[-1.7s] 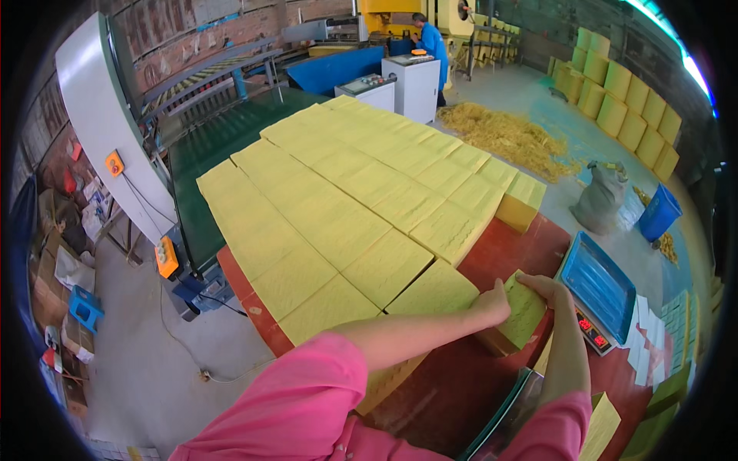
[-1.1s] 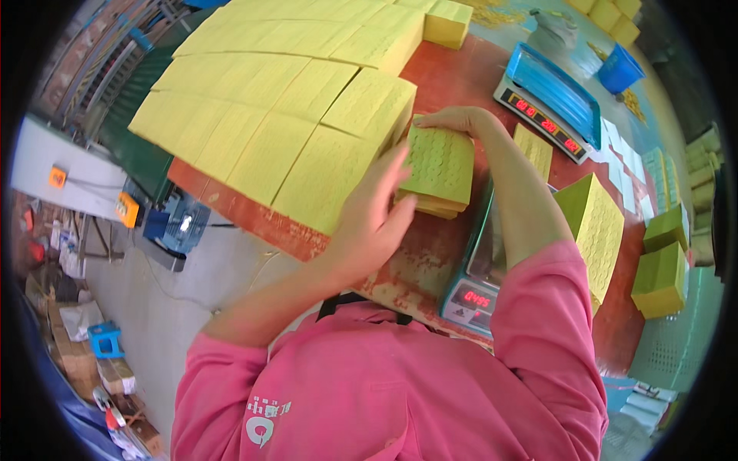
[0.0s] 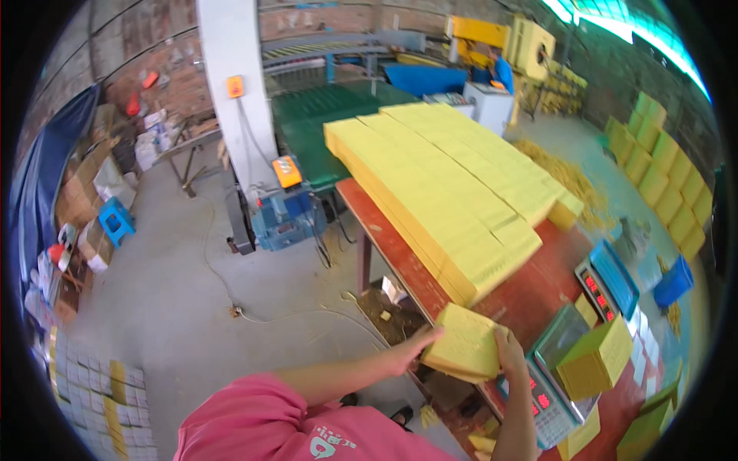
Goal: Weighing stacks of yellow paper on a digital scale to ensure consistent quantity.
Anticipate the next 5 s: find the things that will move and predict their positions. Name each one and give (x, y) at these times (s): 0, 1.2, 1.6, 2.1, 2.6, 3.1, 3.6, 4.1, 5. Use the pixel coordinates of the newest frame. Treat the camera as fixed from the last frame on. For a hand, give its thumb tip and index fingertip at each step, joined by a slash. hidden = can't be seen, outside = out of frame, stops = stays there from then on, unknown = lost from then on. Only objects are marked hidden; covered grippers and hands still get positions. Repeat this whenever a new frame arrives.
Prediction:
thick yellow paper stack: (464, 343) (459, 348) (460, 349) (460, 349) (456, 349) (448, 349) (460, 342) (488, 360) (484, 331)
left hand: (441, 325)/(442, 330) (448, 339)/(436, 323) (449, 340)/(441, 323) (445, 341)/(439, 324) (441, 340)/(441, 325) (428, 338)/(432, 328) (451, 314)/(454, 314) (504, 329)/(499, 307) (456, 316)/(461, 317)
right hand: (499, 328)/(499, 331) (495, 335)/(495, 339) (495, 337)/(495, 340) (494, 341)/(495, 344) (491, 344)/(492, 347) (495, 356)/(495, 348) (509, 338)/(478, 337) (508, 366)/(491, 351) (498, 355)/(518, 343)

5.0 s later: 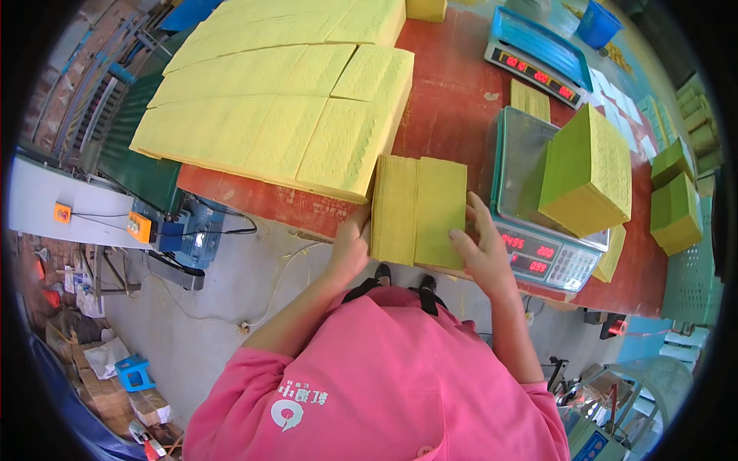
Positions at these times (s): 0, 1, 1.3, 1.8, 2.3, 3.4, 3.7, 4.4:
thick yellow paper stack: (419, 212) (422, 200) (420, 199) (451, 209) (568, 138) (636, 141) (638, 145) (594, 120)
left hand: (373, 218)/(382, 210) (374, 225)/(378, 198) (377, 233)/(386, 214) (375, 162)/(370, 72) (461, 41)/(497, 62) (639, 94)/(608, 90) (641, 106)/(609, 98) (558, 115)/(553, 108)
right hand: (455, 235)/(472, 197) (444, 255)/(469, 212) (436, 254)/(461, 204) (488, 247)/(460, 205) (591, 183)/(553, 153) (640, 151)/(619, 146) (641, 156)/(620, 152) (622, 156)/(606, 136)

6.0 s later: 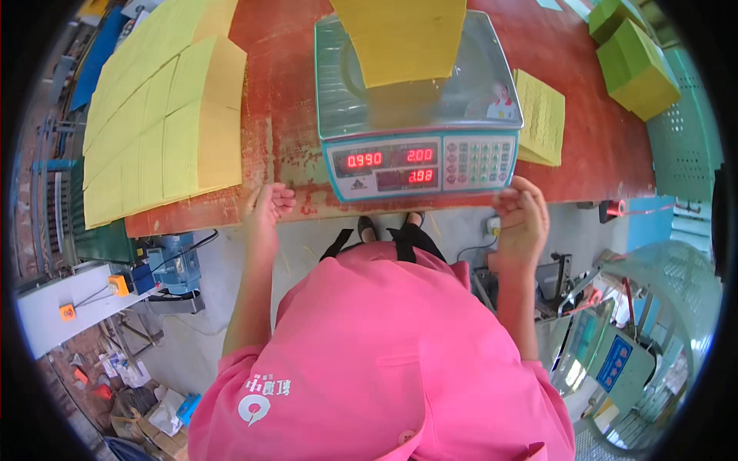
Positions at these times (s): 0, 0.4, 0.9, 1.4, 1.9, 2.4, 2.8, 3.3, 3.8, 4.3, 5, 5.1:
thin bundle of yellow sheets: hidden hidden hidden outside outside outside outside (309, 115) (266, 171) (270, 190) (573, 151) (596, 148)
left hand: (265, 182)/(282, 183) (272, 183)/(285, 180) (237, 110)/(250, 95) outside outside (413, 29)/outside (364, 32)/outside (253, 145)/(263, 110) (258, 185)/(258, 168) (262, 195)/(266, 176) (474, 167)/(480, 144) (528, 148)/(517, 128)
right hand: (530, 191)/(520, 176) (485, 228)/(478, 213) (470, 215)/(463, 202) (476, 206)/(465, 196) (469, 189)/(458, 183) (533, 50)/(454, 28) (481, 15)/outside (360, 161)/(353, 132) (312, 188)/(302, 169) (317, 208)/(310, 195) (577, 187)/(579, 173) (601, 178)/(601, 164)

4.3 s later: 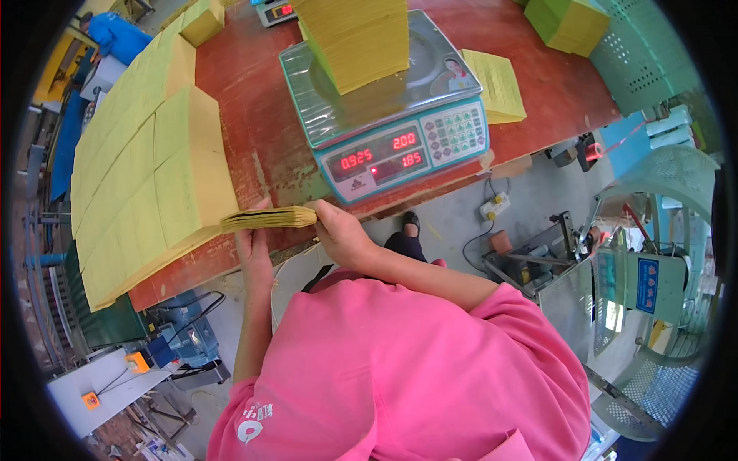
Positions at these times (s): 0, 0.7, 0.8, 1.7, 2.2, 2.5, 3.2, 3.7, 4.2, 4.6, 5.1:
small yellow paper pile: (495, 86) (495, 86) (495, 86) (495, 86) (520, 87) (525, 109) (545, 87) (530, 86) (523, 82) (521, 71) (504, 83)
thin bundle of yellow sheets: (269, 218) (526, 95) (544, 87) (504, 82) (494, 85) (508, 110) (526, 101) (518, 101) (515, 95) (516, 74) (502, 79)
left hand: (262, 225)/(261, 207) (451, 123)/(448, 111) (489, 98)/(474, 91) (471, 75)/(465, 76) (484, 81)/(478, 78) (488, 116)/(487, 104) (522, 104)/(507, 63) (514, 103)/(495, 57) (511, 95)/(500, 67) (514, 78)/(498, 65) (515, 108)/(486, 85)
right hand: (318, 223)/(309, 212) (544, 122)/(540, 111) (562, 108)/(557, 98) (530, 87)/(521, 80) (524, 83)/(529, 73) (524, 128)/(527, 113) (540, 115)/(542, 88) (526, 116)/(533, 83) (528, 111)/(530, 82) (538, 91)/(535, 67) (522, 93)/(515, 83)

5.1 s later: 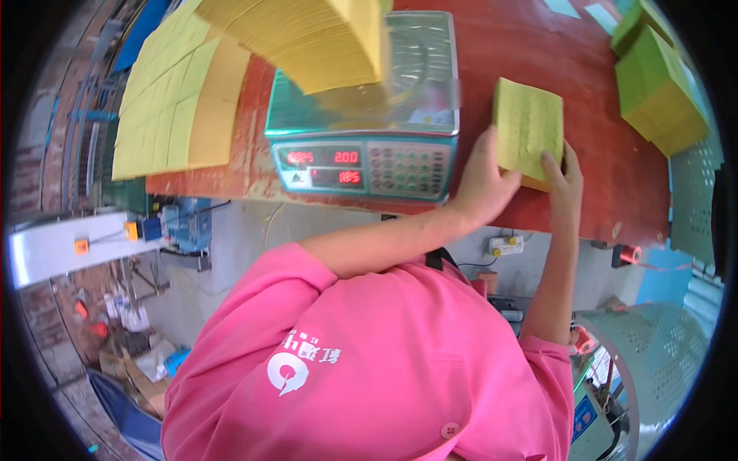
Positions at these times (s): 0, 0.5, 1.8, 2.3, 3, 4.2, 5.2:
few yellow paper sheets: hidden hidden (158, 37) (571, 133) (507, 118) (493, 123) (493, 123)
left hand: (517, 168)/(497, 125) (209, 119)/(223, 101) (289, 115)/(290, 105) (354, 162)/(361, 130) (307, 166)/(308, 145) (202, 135)/(214, 126) outside
right hand: (545, 153)/(549, 138) (569, 162)/(578, 144) (440, 138)/(422, 95) (587, 176)/(595, 151) (552, 148)/(564, 124) (557, 149)/(572, 139) (455, 94)/(456, 61)

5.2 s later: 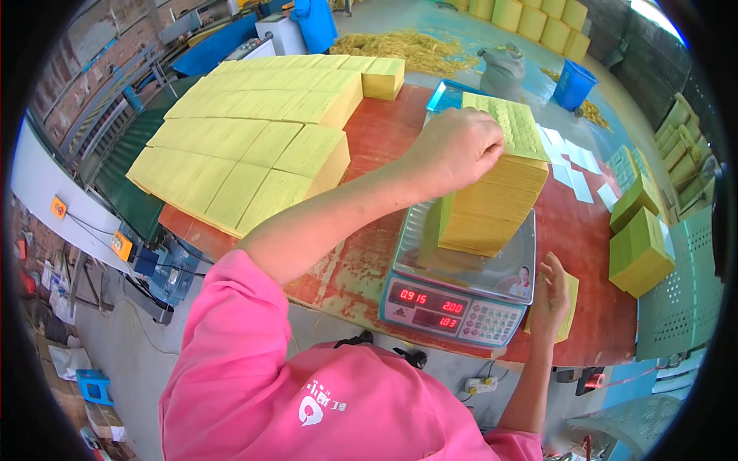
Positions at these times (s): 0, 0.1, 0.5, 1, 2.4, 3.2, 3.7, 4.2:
thick yellow paper stack: (507, 150) (507, 150) (507, 150) (507, 150) (507, 150) (485, 185) (509, 210) (606, 209)
thick yellow paper stack: (480, 219) (480, 219) (480, 219) (480, 219) (480, 219) (480, 251) (488, 264) (594, 257)
few yellow paper sheets: (507, 127) (511, 126) (514, 179) (599, 270) (570, 306) stops
left hand: (495, 151)/(493, 147) (501, 152)/(500, 147) (486, 231)/(492, 230) (347, 236)/(351, 219) (381, 136)/(388, 145) (472, 128)/(471, 146) (482, 153)/(487, 171) (565, 159)/(565, 171)
right hand: (541, 279)/(549, 257) (544, 278)/(551, 257) (558, 214)/(545, 195) (598, 303)/(598, 292) (556, 220)/(549, 204) (511, 256)/(518, 240) (476, 301)/(458, 295) (596, 288)/(588, 269)

